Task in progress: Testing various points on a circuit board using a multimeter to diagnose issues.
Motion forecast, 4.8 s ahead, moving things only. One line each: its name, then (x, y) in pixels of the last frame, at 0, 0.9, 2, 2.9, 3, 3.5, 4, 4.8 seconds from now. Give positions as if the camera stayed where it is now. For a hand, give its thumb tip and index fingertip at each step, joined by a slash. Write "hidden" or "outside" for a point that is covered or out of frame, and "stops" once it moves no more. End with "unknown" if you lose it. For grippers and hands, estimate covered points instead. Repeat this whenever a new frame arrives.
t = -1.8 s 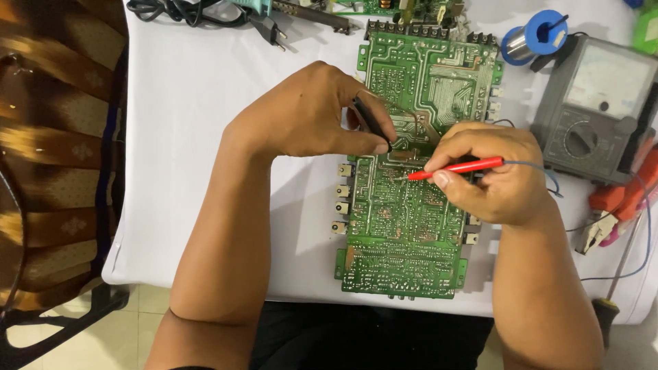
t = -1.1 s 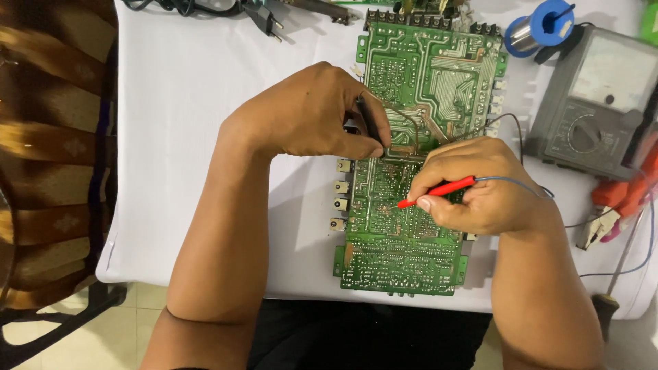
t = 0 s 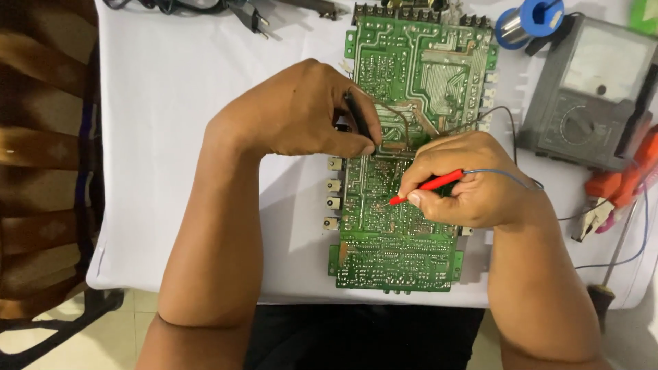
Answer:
black multimeter probe: (359, 119) (372, 151) (369, 163) stops
left hand: (364, 148)/(373, 148) (371, 174)/(386, 173) (363, 189)/(373, 191) (362, 188)/(372, 193) (361, 189)/(371, 194) (361, 190)/(372, 195) (359, 189)/(372, 195) (363, 193)/(374, 198)

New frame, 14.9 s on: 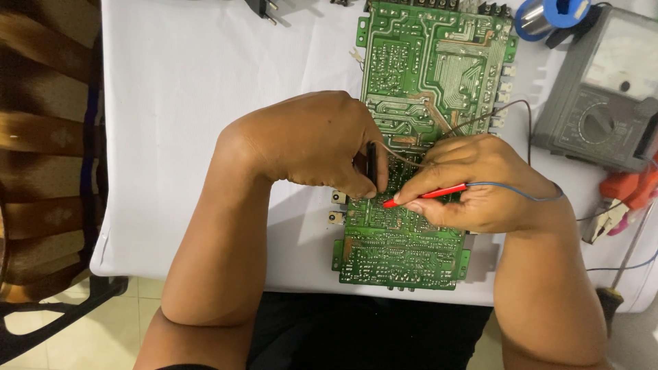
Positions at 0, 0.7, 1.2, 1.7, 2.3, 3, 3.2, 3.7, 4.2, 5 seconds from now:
red multimeter probe: (426, 195) (426, 191) (418, 193) (524, 158) (600, 62) (617, 57) (590, 62) (524, 93) (490, 106) (492, 113)
black multimeter probe: (371, 165) (372, 172) (352, 171) (366, 93) outside (353, 8) (392, 37) (386, 32) (392, 62) (389, 67)
left hand: (359, 189)/(376, 197) (362, 195)/(376, 201) (353, 196)/(366, 205) (385, 109)/(401, 95) outside outside (428, 36)/(448, 8) (432, 37)/(440, 8) (409, 80)/(416, 63) (415, 90)/(412, 85)
right hand: (409, 203)/(397, 200) (408, 199)/(400, 197) (406, 204)/(390, 201) (499, 169)/(481, 162) (589, 43)/(566, 26) (607, 43)/(600, 7) (574, 54)/(566, 12) (507, 98)/(500, 60) (469, 98)/(469, 90) (470, 103)/(467, 99)

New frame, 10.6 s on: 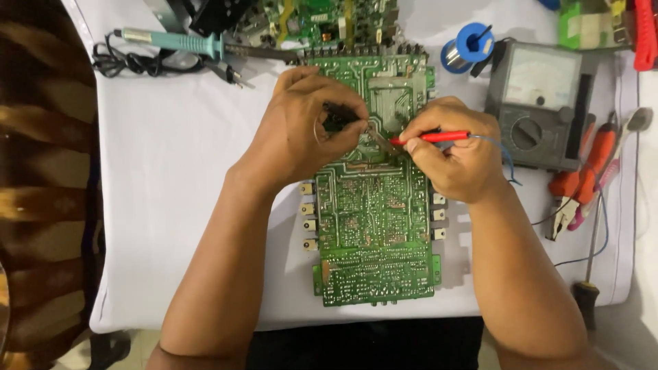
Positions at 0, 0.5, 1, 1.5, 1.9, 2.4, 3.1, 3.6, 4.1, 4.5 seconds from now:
red multimeter probe: (430, 138) (444, 143) (444, 144) (445, 144) (440, 139) (449, 145) (439, 132) (431, 130) stops
right hand: (411, 134)/(404, 141) (429, 143)/(421, 153) (430, 145)/(422, 153) (429, 144)/(425, 155) (423, 140)/(417, 149) (432, 147)/(427, 159) (418, 132)/(411, 136) (409, 128)/(405, 129) stops

